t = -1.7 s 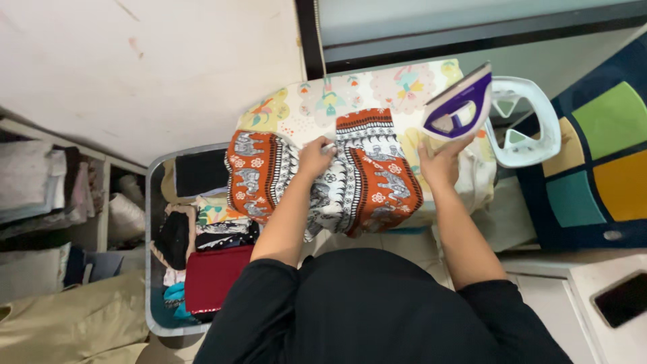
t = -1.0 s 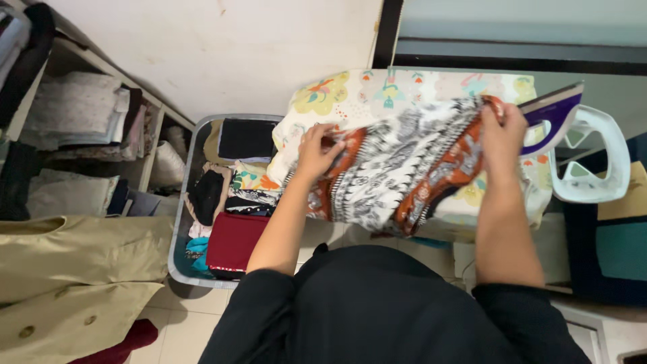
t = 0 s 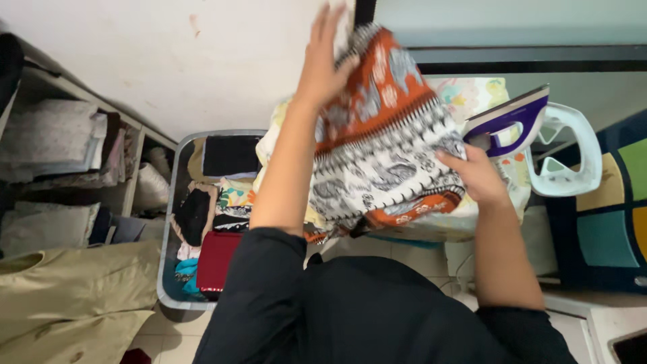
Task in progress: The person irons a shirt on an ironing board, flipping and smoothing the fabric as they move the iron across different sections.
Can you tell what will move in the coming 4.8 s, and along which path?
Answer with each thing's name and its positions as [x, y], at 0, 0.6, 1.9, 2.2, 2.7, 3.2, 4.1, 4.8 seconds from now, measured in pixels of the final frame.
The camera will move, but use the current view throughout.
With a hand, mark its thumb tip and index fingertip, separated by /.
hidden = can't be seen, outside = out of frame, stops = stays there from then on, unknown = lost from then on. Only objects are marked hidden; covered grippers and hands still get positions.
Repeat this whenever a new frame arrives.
orange and white elephant-print shirt: [384, 147] [382, 181] [423, 43] [412, 135] [388, 158] [392, 161] stops
purple and white iron: [508, 125] [508, 125] [508, 125] [508, 125] [508, 125] [508, 125] [508, 125] [533, 125]
left hand: [354, 61]/[339, 13] [326, 186]/[309, 166] [290, 20]/outside [302, 112]/[296, 94] [309, 166]/[300, 165] [313, 168]/[305, 167] [343, 104]/[329, 94] [379, 159]/[373, 132]
right hand: [441, 157]/[437, 147] [443, 181]/[438, 182] [551, 43]/[554, 13] [523, 150]/[514, 136] [464, 186]/[469, 191] [469, 181]/[472, 186] [406, 171]/[411, 149] [505, 168]/[533, 166]

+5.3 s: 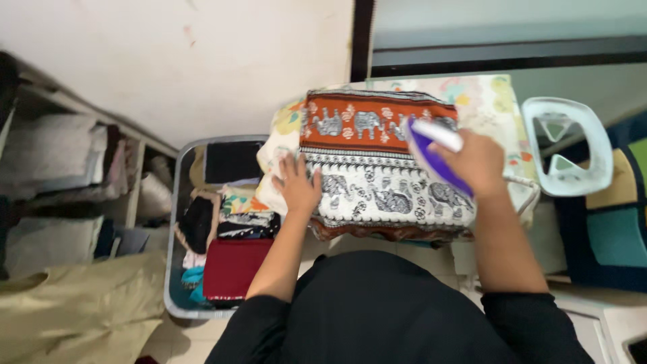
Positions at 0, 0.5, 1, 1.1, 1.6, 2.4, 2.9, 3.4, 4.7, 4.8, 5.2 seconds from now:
orange and white elephant-print shirt: [382, 164] [375, 165] [382, 149] [387, 158] [378, 161] [373, 159] [372, 157] [374, 157] [383, 163] stops
purple and white iron: [443, 154] [336, 149] [309, 138] [318, 154] [446, 169] [321, 106] [325, 88] [363, 110] [411, 104] [414, 101] [457, 112]
left hand: [319, 172]/[302, 155] [298, 177]/[292, 182] [297, 179]/[291, 180] [296, 178]/[291, 180] [313, 165]/[309, 152] [296, 135]/[289, 131] [297, 134]/[301, 127] [298, 137]/[301, 129] [338, 113]/[330, 90] [338, 114]/[330, 91] [342, 116]/[332, 92]
right hand: [433, 151]/[453, 145] [331, 144]/[348, 127] [308, 146]/[325, 128] [324, 159]/[335, 140] [441, 168]/[466, 157] [330, 127]/[342, 105] [326, 107]/[344, 87] [361, 122]/[378, 103] [399, 116]/[422, 103] [399, 107]/[424, 98] [445, 120]/[471, 108]

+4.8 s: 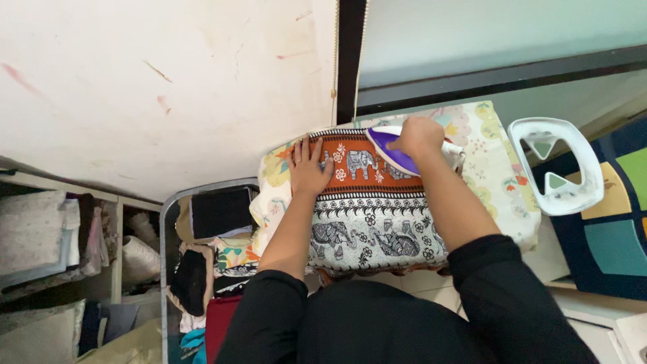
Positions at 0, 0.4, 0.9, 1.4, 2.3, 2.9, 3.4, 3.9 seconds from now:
orange and white elephant-print shirt: [372, 200] [372, 200] [372, 200] [372, 200] [372, 200] [372, 200] [375, 198] [340, 201]
purple and white iron: [409, 150] [450, 155] [483, 195] [468, 146] [525, 204] [530, 154] [525, 148] [525, 148]
left hand: [331, 159]/[319, 139] [335, 161]/[322, 139] [341, 167]/[327, 146] [375, 188]/[365, 166] [372, 186]/[358, 162] [392, 212]/[384, 193] [415, 222]/[409, 213] [402, 218]/[397, 207]
right hand: [390, 148]/[412, 137] [435, 155]/[458, 142] [457, 190]/[480, 183] [444, 148]/[466, 136] [493, 202]/[512, 187] [515, 158]/[522, 156] [439, 210]/[446, 187] [400, 213]/[391, 193]

